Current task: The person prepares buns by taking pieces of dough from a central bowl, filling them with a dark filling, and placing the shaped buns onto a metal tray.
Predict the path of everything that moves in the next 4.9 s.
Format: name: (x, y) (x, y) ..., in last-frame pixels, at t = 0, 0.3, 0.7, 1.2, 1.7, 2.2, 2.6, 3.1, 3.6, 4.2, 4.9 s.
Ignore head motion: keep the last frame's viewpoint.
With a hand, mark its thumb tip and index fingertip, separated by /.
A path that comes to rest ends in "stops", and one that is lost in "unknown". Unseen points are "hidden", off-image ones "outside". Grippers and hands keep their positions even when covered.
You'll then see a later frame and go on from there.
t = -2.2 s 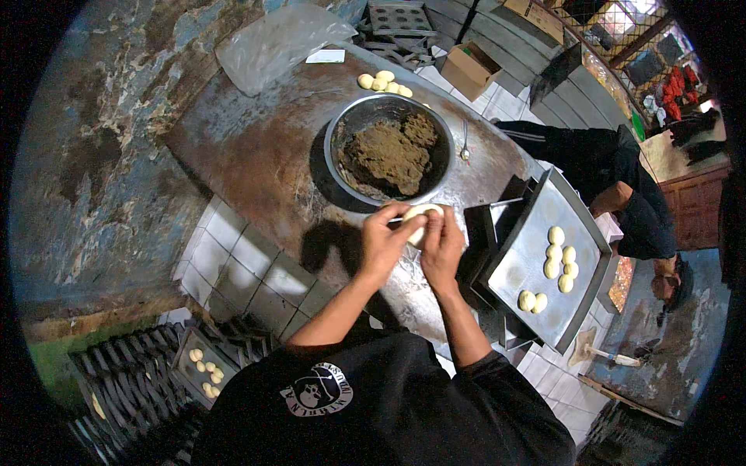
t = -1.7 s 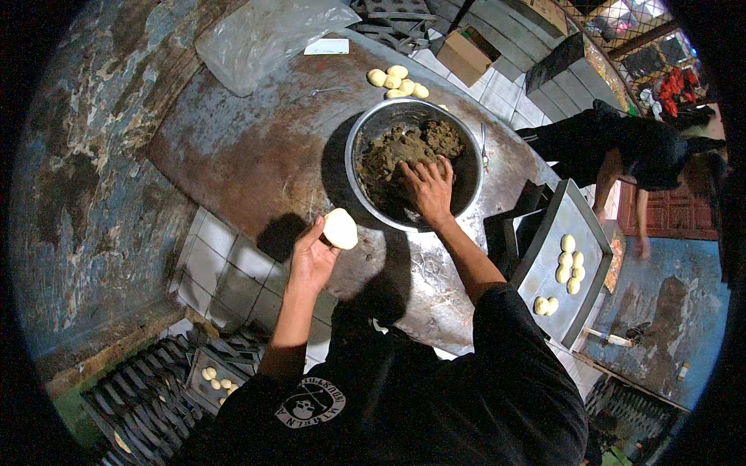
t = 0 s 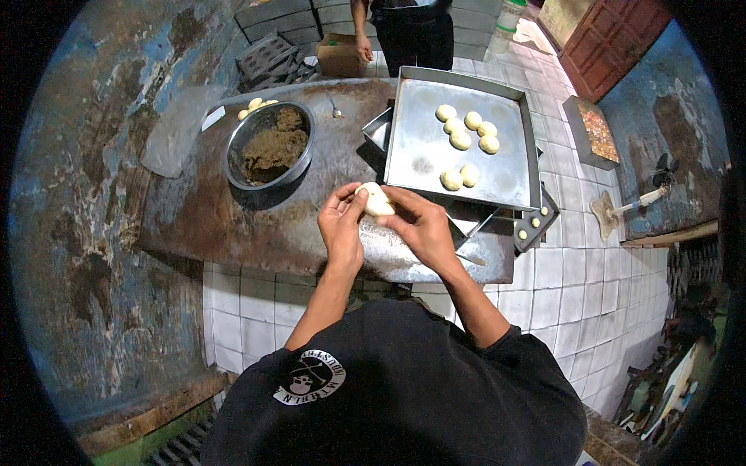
pale dough ball: (374, 200) (376, 210) (318, 209) (301, 216) (324, 212) (386, 207) (414, 181) (417, 172) (420, 163) stops
pale dough ball: (460, 140) (460, 140) (460, 140) (460, 140) (460, 140) (460, 140) (460, 140) (460, 140) (459, 139) (342, 160) (219, 206)
left hand: (365, 192)/(362, 185) (359, 206)/(377, 188) (306, 196)/(319, 194) (288, 205)/(302, 199) (315, 203)/(325, 199) (369, 186)/(389, 191) (366, 211)/(375, 202) (305, 235)/(311, 230) (342, 196)/(347, 192) (347, 160)/(355, 156) (212, 212)/(223, 207)
right hand: (384, 214)/(389, 191) (380, 202)/(384, 195) (319, 220)/(326, 203) (298, 221)/(300, 206) (325, 211)/(330, 206) (385, 204)/(396, 189) (417, 190)/(414, 171) (398, 149)/(400, 129) (463, 151)/(464, 143) (364, 151)/(365, 159) (266, 156)/(261, 152)

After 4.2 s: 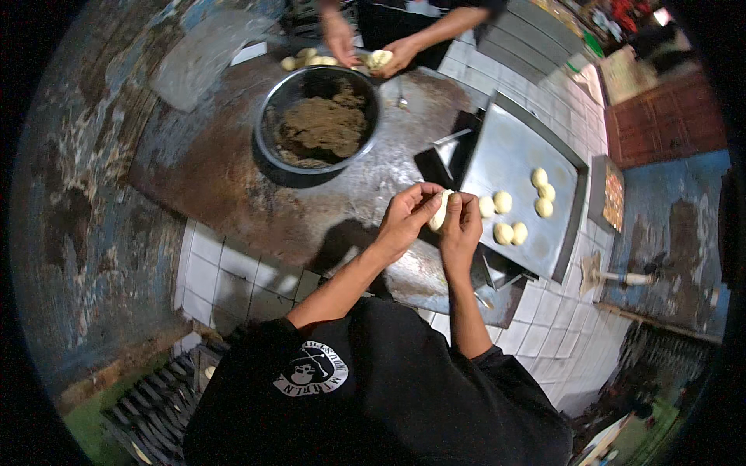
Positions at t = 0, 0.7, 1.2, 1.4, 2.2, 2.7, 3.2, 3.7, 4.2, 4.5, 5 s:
pale dough ball: (441, 210) (251, 188) (277, 173) (336, 177) (472, 258) (458, 248) (395, 262) (338, 246) (335, 232) (378, 252) (462, 256)
left hand: (434, 197)/(440, 193) (233, 185)/(248, 179) (261, 168)/(271, 163) (317, 163)/(328, 159) (460, 260)/(464, 237) (439, 247)/(436, 217) (382, 262)/(409, 239) (326, 223)/(349, 224) (323, 214)/(342, 204) (364, 238)/(380, 236) (463, 227)/(468, 241)
right hand: (456, 197)/(449, 200) (314, 130)/(308, 121) (330, 131)/(330, 131) (354, 168)/(345, 165) (472, 258)/(477, 239) (460, 259)/(470, 240) (405, 258)/(415, 236) (346, 249)/(360, 230) (335, 252)/(342, 228) (374, 252)/(387, 243) (461, 269)/(468, 253)

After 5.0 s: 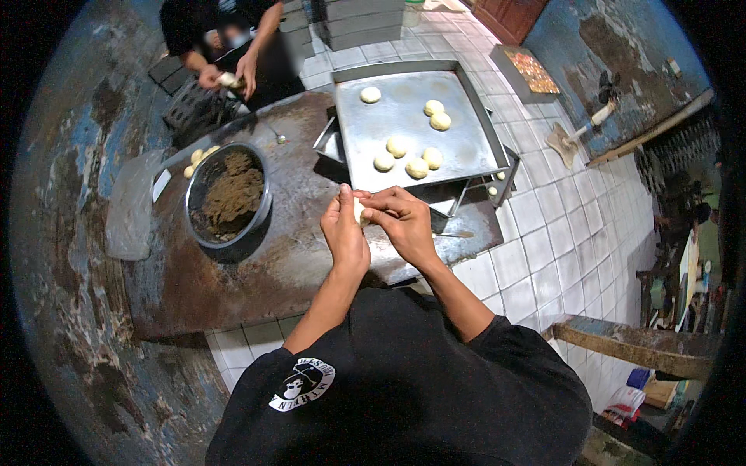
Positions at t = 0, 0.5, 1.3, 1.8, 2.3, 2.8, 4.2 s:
pale dough ball: (360, 210) (453, 197) hidden hidden (468, 149) stops
pale dough ball: (432, 158) (432, 158) (432, 158) (427, 163) (289, 225) (235, 280) (356, 206)
left hand: (342, 188)/(358, 195) (427, 195)/(429, 189) (326, 224)/(328, 218) (401, 172)/(397, 166) (258, 228)/(266, 215) (208, 274)/(216, 271) (358, 213)/(348, 195)
right hand: (365, 220)/(363, 204) (455, 203)/(450, 188) (445, 140)/(446, 121) (434, 151)/(427, 157) (285, 202)/(285, 216) (259, 190)/(253, 177) (361, 207)/(356, 183)

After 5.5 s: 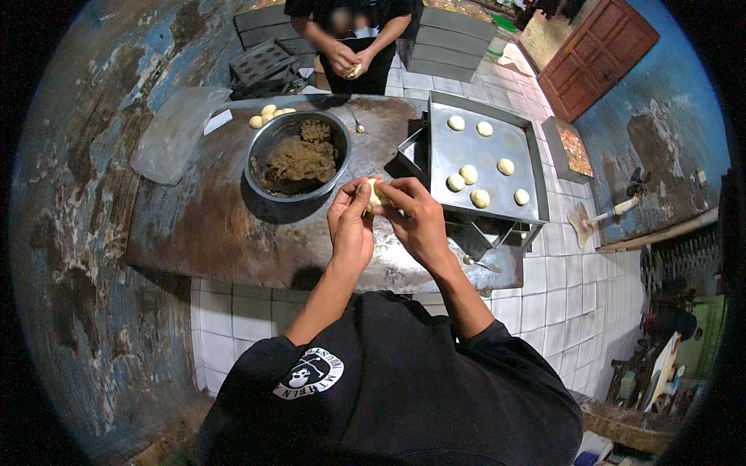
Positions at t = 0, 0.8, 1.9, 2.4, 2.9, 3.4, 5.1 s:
pale dough ball: (374, 195) (369, 207) (475, 238) (493, 187) stops
pale dough ball: (480, 198) (480, 198) (480, 198) (480, 198) (478, 199) (455, 179) (375, 177)
left hand: (362, 185)/(369, 182) (350, 198)/(364, 192) (485, 215)/(486, 216) (388, 232)/(391, 230) (421, 214)/(421, 211) (444, 178)/(444, 177) (359, 172)/(366, 167)
right hand: (383, 209)/(385, 186) (375, 212)/(377, 196) (484, 233)/(475, 224) (483, 168)/(484, 153) (469, 202)/(474, 198) (461, 168)/(456, 176) (381, 180)/(382, 170)

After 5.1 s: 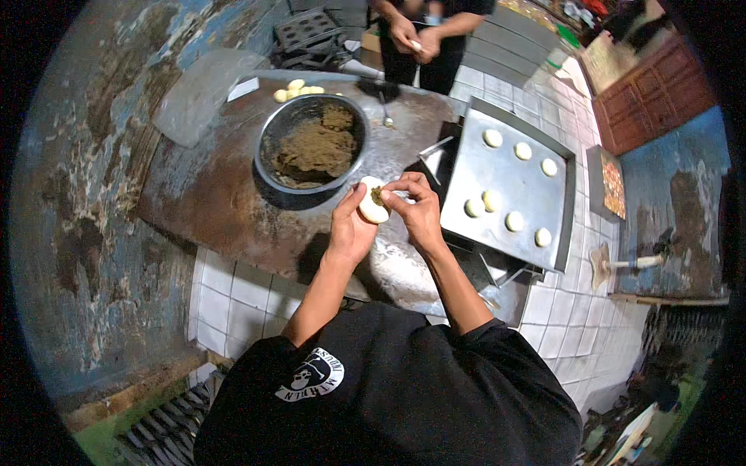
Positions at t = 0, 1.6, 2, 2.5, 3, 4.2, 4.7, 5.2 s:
pale dough ball: (373, 200) (382, 262) (340, 261) (349, 252) (423, 238) (546, 203) (550, 200) (554, 196)
left hand: (361, 188)/(372, 181) (374, 247)/(392, 231) (337, 238)/(359, 234) (350, 233)/(365, 227) (419, 229)/(433, 229) (432, 241)/(432, 234) (425, 234)/(426, 230) (425, 226)/(428, 223)
right hand: (385, 198)/(391, 186) (393, 255)/(400, 241) (356, 263)/(369, 242) (363, 265)/(368, 243) (428, 251)/(436, 242) (547, 200)/(551, 199) (540, 188)/(548, 181) (482, 245)/(488, 233)

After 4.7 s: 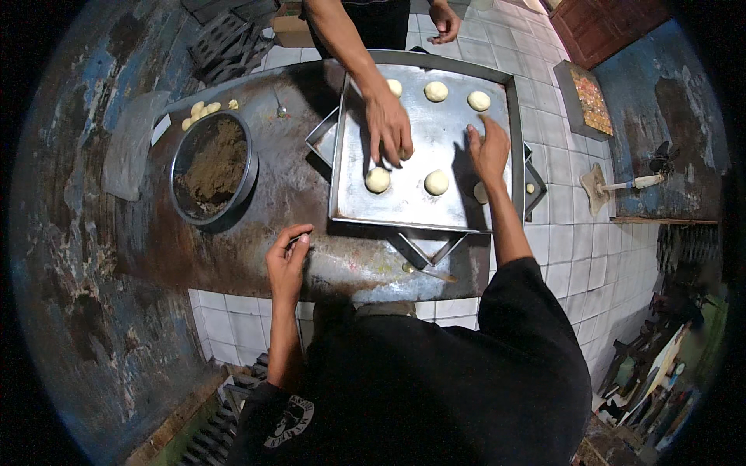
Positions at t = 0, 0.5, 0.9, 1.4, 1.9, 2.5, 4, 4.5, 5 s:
pale dough ball: hidden hidden hidden hidden hidden (393, 246) (208, 228) (227, 265) (196, 256)
square metal baking tray: (425, 142) (425, 142) (428, 134) (432, 121) (442, 126) (435, 126) stops
left hand: (304, 237)/(309, 230) (309, 225)/(315, 220) (373, 213)/(375, 204) (380, 172)/(369, 164) (387, 184)/(374, 180) (375, 224)/(379, 215) (190, 222)/(201, 214) (209, 260)/(216, 253) (182, 250)/(188, 245)
right hand: (467, 131)/(478, 119) (396, 223)/(401, 206) (422, 219)/(422, 203) (430, 217)/(439, 205) (395, 200)/(402, 188) (419, 234)/(401, 230) (228, 171)/(231, 171) (216, 169)/(221, 155) (225, 169)/(225, 160)

